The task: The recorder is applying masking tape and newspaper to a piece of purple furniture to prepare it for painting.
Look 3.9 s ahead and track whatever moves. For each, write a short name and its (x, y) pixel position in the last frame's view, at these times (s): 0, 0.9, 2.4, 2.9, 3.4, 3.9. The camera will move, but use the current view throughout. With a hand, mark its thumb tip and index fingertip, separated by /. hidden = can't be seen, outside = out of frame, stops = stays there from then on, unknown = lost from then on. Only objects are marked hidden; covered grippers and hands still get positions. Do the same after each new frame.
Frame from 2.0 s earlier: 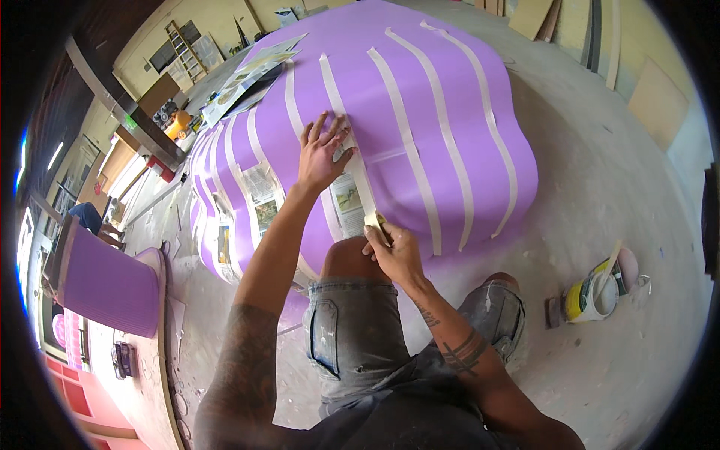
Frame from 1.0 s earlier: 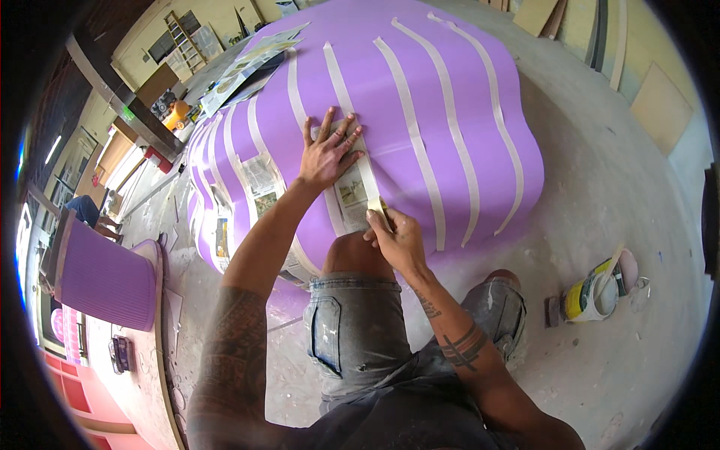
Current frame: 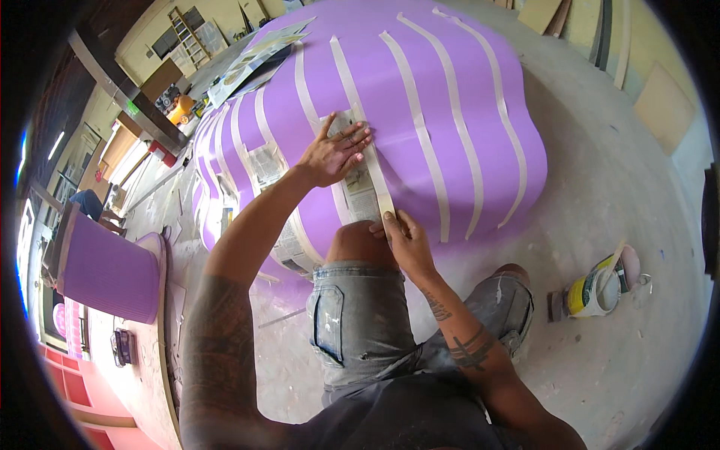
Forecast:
roll of masking tape: (390, 219) (393, 254) (396, 252) (402, 263) (399, 270) (395, 262)
left hand: (361, 156)/(370, 135) (365, 159)/(376, 141) (385, 204)/(381, 155) (374, 212)/(372, 157) stops
right hand: (386, 215)/(376, 220) (384, 250)/(379, 260) (392, 245)/(392, 266) (392, 270)/(393, 277) (392, 264)/(395, 284) (388, 257)/(394, 276)

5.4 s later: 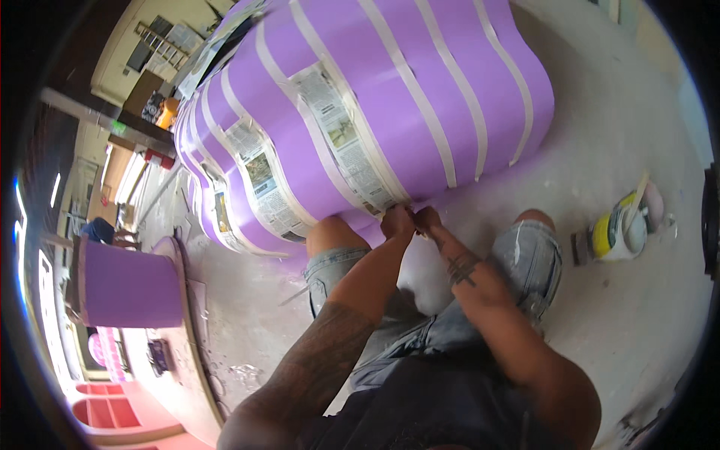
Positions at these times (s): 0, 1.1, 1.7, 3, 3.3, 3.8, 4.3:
roll of masking tape: (414, 220) (417, 221) (413, 233) (469, 209) (456, 211) (399, 238) (390, 214)
left hand: (409, 208)/(404, 210) (414, 209)/(408, 218) (403, 212)/(401, 217) (401, 131)/(356, 108) (391, 120)/(346, 98) (384, 126)/(350, 102) (363, 215)/(367, 221)
right hand: (401, 210)/(413, 228) (415, 212)/(416, 226) (408, 212)/(402, 218) (463, 210)/(477, 215) (451, 214)/(463, 218) (394, 240)/(408, 241) (386, 212)/(389, 222)

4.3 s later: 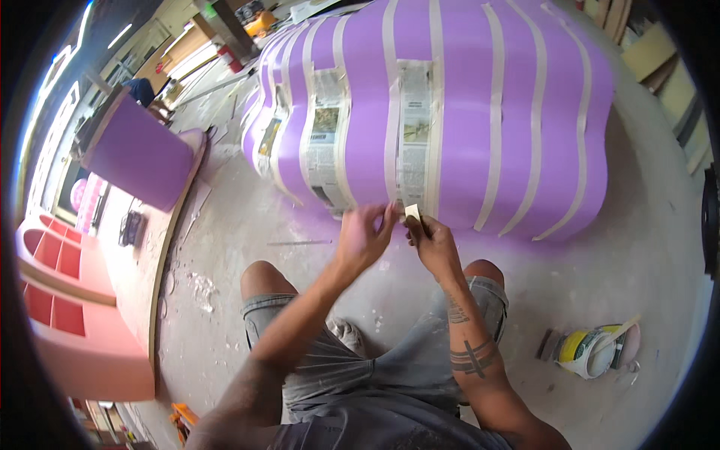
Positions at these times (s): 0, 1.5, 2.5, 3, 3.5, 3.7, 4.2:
roll of masking tape: (413, 220) (392, 228) (403, 218) (406, 206) stops
left hand: (392, 209)/(391, 216) (397, 227)/(395, 238) (410, 225)/(417, 227) (411, 216)/(417, 206) stops
right hand: (411, 217)/(408, 227) (423, 169)/(416, 167) (421, 72)/(429, 69) (412, 57)/(420, 54) (415, 56)/(424, 51) (416, 55)/(430, 44) (413, 63)/(428, 46)

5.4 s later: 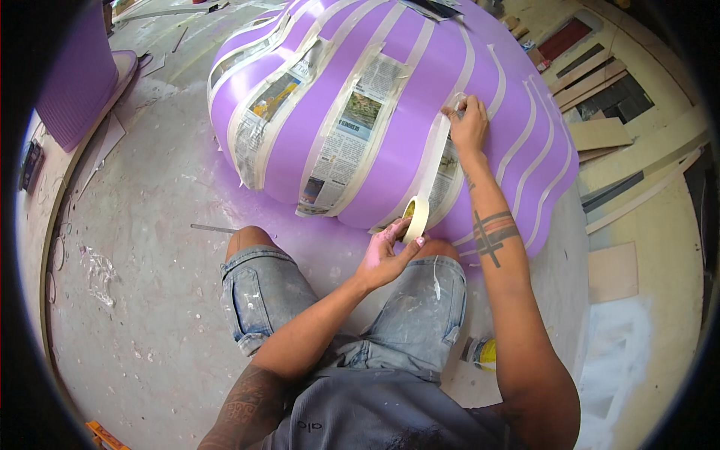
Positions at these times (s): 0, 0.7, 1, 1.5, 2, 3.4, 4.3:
roll of masking tape: (414, 219) (416, 218) (417, 219) (416, 219) (415, 219) (410, 231) (387, 245)
left hand: (423, 241)/(417, 222) (423, 241)/(420, 217) (424, 242)/(422, 214) (424, 243)/(421, 218) (422, 244)/(420, 218) (418, 239)/(415, 239) (396, 230)/(390, 249)
right hand: (445, 108)/(462, 107) (440, 119)/(454, 124) (439, 125)/(452, 130) (438, 120)/(457, 128) (455, 97)/(466, 108) (428, 140)/(447, 146) (408, 193)/(427, 197)

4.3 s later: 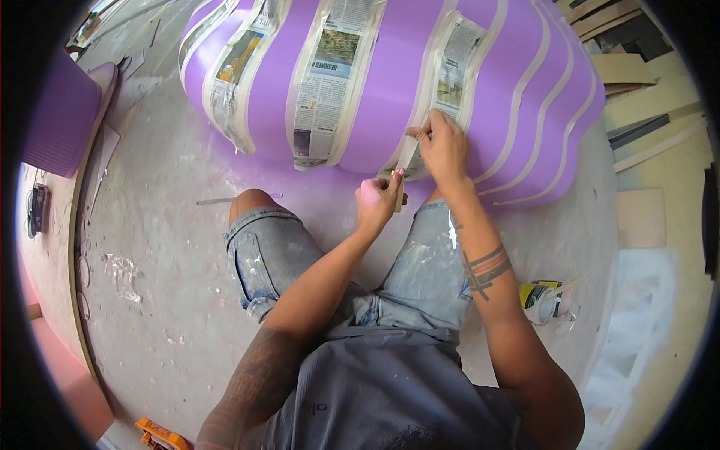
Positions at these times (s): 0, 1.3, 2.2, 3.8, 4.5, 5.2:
roll of masking tape: (395, 189) (358, 191) (366, 193) (372, 195) stops
left hand: (403, 172)/(399, 193) (360, 182)/(359, 195) (368, 182)/(365, 194) (372, 183)/(370, 195) stops
right hand: (409, 130)/(431, 131) (340, 186)/(340, 192) (376, 178)/(375, 181) (372, 172)/(373, 169) stops

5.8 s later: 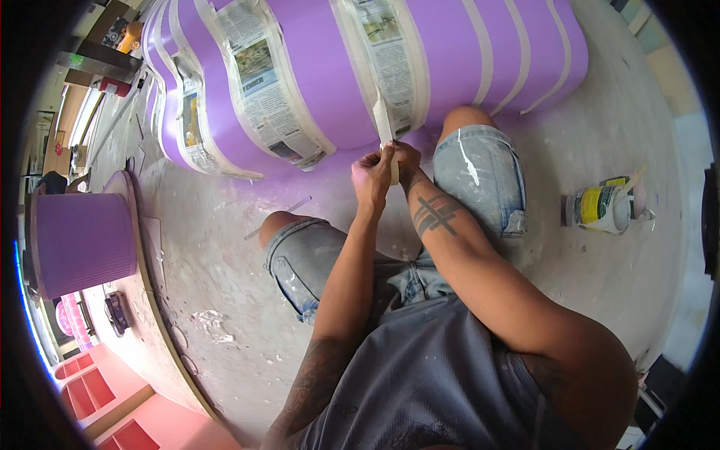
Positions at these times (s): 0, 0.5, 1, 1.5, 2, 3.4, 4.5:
roll of masking tape: (393, 166) (386, 163) (382, 158) (406, 141) (400, 136) (408, 144) (406, 141)
left hand: (399, 140)/(401, 155) (379, 135)/(385, 153) (374, 131)/(370, 152) (395, 121)/(397, 143) (396, 122)/(405, 143) (402, 133)/(407, 144) (399, 135)/(407, 142)
right hand: (394, 136)/(391, 140) (384, 142)/(376, 149) (376, 160)/(377, 157) (409, 161)/(409, 172) (392, 115)/(398, 118) (397, 126)/(394, 123) (395, 135)/(395, 129)

